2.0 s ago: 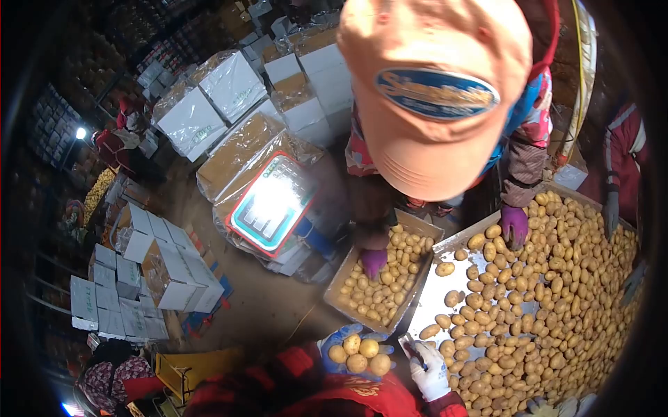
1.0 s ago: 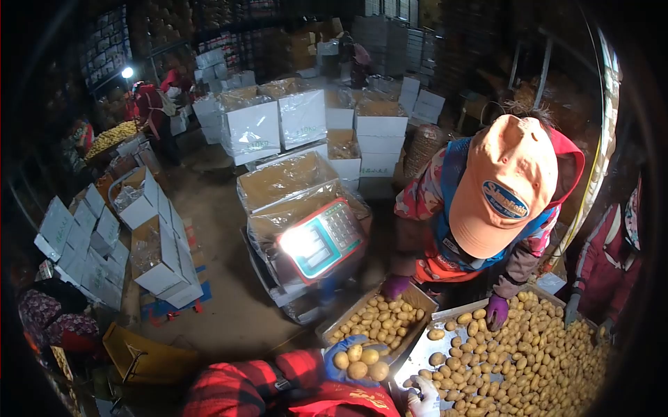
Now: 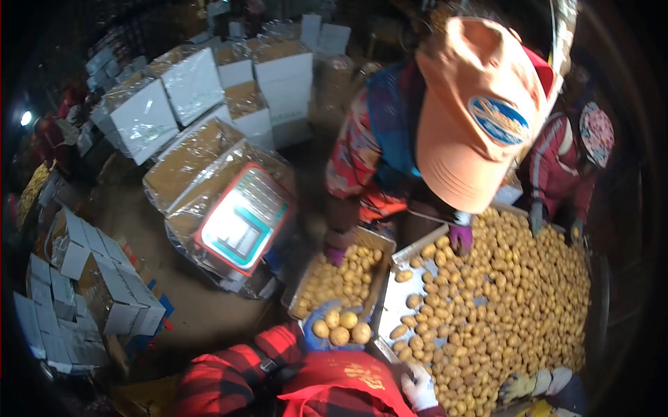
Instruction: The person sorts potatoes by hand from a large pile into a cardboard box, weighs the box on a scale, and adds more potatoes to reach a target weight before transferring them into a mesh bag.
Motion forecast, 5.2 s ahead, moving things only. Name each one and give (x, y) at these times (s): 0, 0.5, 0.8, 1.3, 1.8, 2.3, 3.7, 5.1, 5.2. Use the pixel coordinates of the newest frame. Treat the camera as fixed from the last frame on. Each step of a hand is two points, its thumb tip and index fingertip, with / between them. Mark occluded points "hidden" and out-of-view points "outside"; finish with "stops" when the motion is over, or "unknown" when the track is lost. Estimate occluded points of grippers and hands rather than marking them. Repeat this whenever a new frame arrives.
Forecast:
handful of yellow potatoes: (340, 327) (369, 333) (392, 338) (453, 344) (444, 347) (362, 349) (329, 349) (342, 337) (340, 329)
yellow potato: hidden hidden hidden hidden (453, 356) (421, 346) (385, 323) hidden hidden
left hand: (335, 314)/(348, 314) (369, 313)/(384, 317) (395, 321)/(408, 325) (459, 329)/(471, 333) (427, 332)/(443, 331) (373, 333)/(393, 335) (343, 326)/(366, 335) (350, 321)/(364, 322) (347, 319)/(360, 315)
right hand: (405, 377)/(406, 366) (425, 374)/(421, 364) (433, 375)/(429, 366) (453, 379)/(454, 371) (439, 364)/(455, 345) (412, 352)/(414, 336) (388, 325)/(385, 317) (374, 310)/(375, 301) (378, 310)/(380, 299)

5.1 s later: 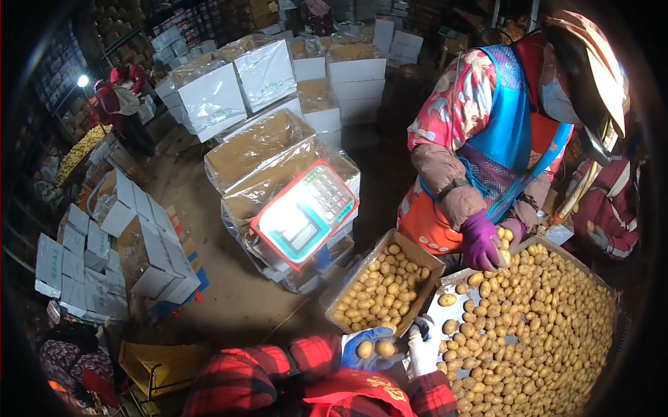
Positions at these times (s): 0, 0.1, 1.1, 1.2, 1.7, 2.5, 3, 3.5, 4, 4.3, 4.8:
left hand: (387, 335)/(399, 338) (384, 332)/(398, 331) (373, 315)/(380, 332) (373, 316)/(382, 331) (368, 317)/(381, 329) (401, 336)/(411, 339) (395, 336)/(401, 342) (401, 350)/(405, 345) (376, 354)/(384, 350) (368, 345)/(375, 339) (371, 322)/(381, 323)
right hand: (413, 329)/(416, 320) (417, 330)/(422, 319) (422, 349)/(426, 340) (422, 350)/(425, 342) (422, 365)/(422, 360) (510, 327)/(518, 317) (511, 297)/(514, 286) (511, 286)/(514, 281) (463, 321)/(465, 310) (459, 337)/(461, 327) (452, 362)/(457, 352)

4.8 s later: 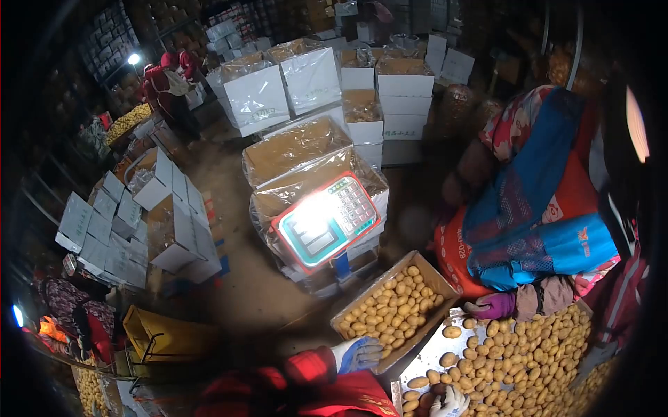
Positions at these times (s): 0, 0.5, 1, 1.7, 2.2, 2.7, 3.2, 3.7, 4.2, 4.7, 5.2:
left hand: (369, 338)/(380, 341) (352, 335)/(365, 338) (362, 365)/(374, 361) (400, 362)/(403, 363) (376, 354)/(382, 353) (371, 378)/(382, 374) (367, 341)/(369, 325) (333, 352)/(335, 347) (314, 335)/(316, 333) (321, 334)/(325, 341) (334, 322)/(338, 323)
right hand: (437, 396)/(446, 387) (446, 403)/(456, 393) (451, 363)/(455, 353) outside (416, 396)/(415, 390) (413, 406)/(419, 398) outside/(442, 412) outside (398, 404)/(412, 392) (390, 405)/(406, 389) (389, 402)/(405, 386)

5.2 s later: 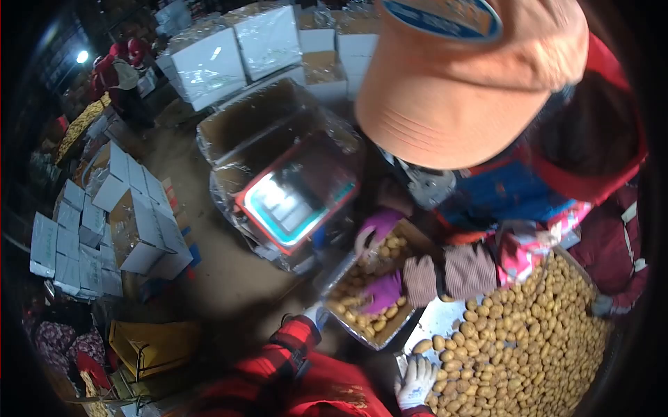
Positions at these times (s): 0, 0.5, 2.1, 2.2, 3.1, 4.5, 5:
white cardboard box with plastic liner: (206, 65) (206, 65) hidden hidden (264, 391) (353, 313) (393, 289)
left hand: (321, 300)/(325, 300) (280, 303)/(286, 303) unknown
right hand: (399, 379)/(412, 360) (315, 363)/(316, 345) unknown

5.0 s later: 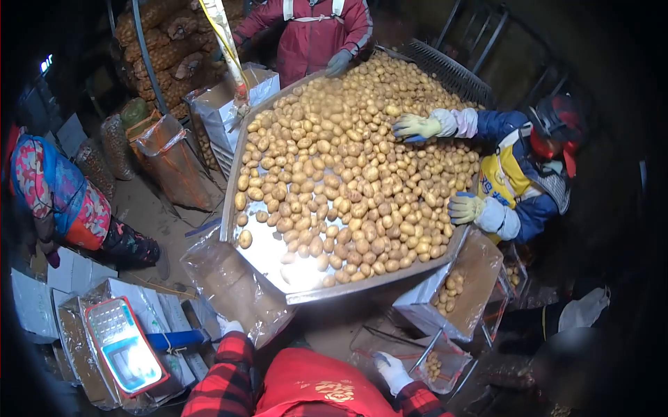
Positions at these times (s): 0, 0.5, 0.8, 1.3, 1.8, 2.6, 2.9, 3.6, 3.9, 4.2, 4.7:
white cardboard box with plastic liner: (235, 289) (253, 245) stops
handful of brownish potatoes: hidden hidden hidden hidden hidden (339, 240) (346, 219) (333, 205) (336, 200) (338, 207) (329, 227)
left hand: (234, 322)/(219, 314) (246, 300)/(227, 282) (310, 252)/(301, 232) (310, 244)/(305, 226) (300, 249)/(299, 231) (349, 231)/(349, 223) (348, 199)/(355, 201) (348, 206)/(348, 199) (339, 191)/(344, 189) (340, 204)/(346, 199) (329, 217)/(338, 215)
right hand: (376, 360)/(375, 353) (363, 257)/(371, 232) (365, 199)/(368, 179) (351, 218)/(346, 210) (334, 225)/(330, 220) (347, 187)/(354, 179) (365, 180)/(366, 167) (342, 174)/(342, 172) (345, 176)/(347, 168) (347, 190)/(342, 184) (328, 190)/(325, 181)

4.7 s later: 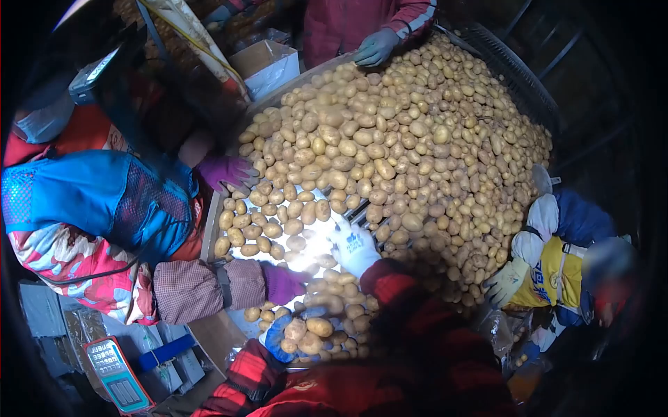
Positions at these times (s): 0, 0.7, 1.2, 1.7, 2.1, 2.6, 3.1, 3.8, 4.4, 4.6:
handful of brownish potatoes: (305, 335) (299, 343) (338, 368) (413, 401) (488, 408) hidden hidden hidden hidden hidden
a few yellow potatoes: hidden (323, 211) (432, 403) hidden hidden hidden hidden hidden hidden hidden
small brown potato: hidden hidden hidden hidden hidden hidden hidden hidden (371, 350) (350, 354)
left hand: (305, 325)/(323, 312) (295, 338)/(314, 321) (335, 361)/(362, 350) (423, 390)/(431, 389) (490, 403)/(494, 403) (551, 364)/(544, 377) (475, 391)/(476, 382) (301, 375)/(298, 356) (343, 348)/(356, 344) (352, 342)/(363, 340)
right hand: (327, 254)/(327, 237) (322, 227)/(316, 203) (435, 405)/(430, 388) (416, 408)/(430, 399) (426, 410)/(437, 402) (424, 409)/(437, 401) (426, 409)/(434, 403) (341, 358)/(354, 339) (389, 341)/(397, 322) (382, 320)/(395, 296)

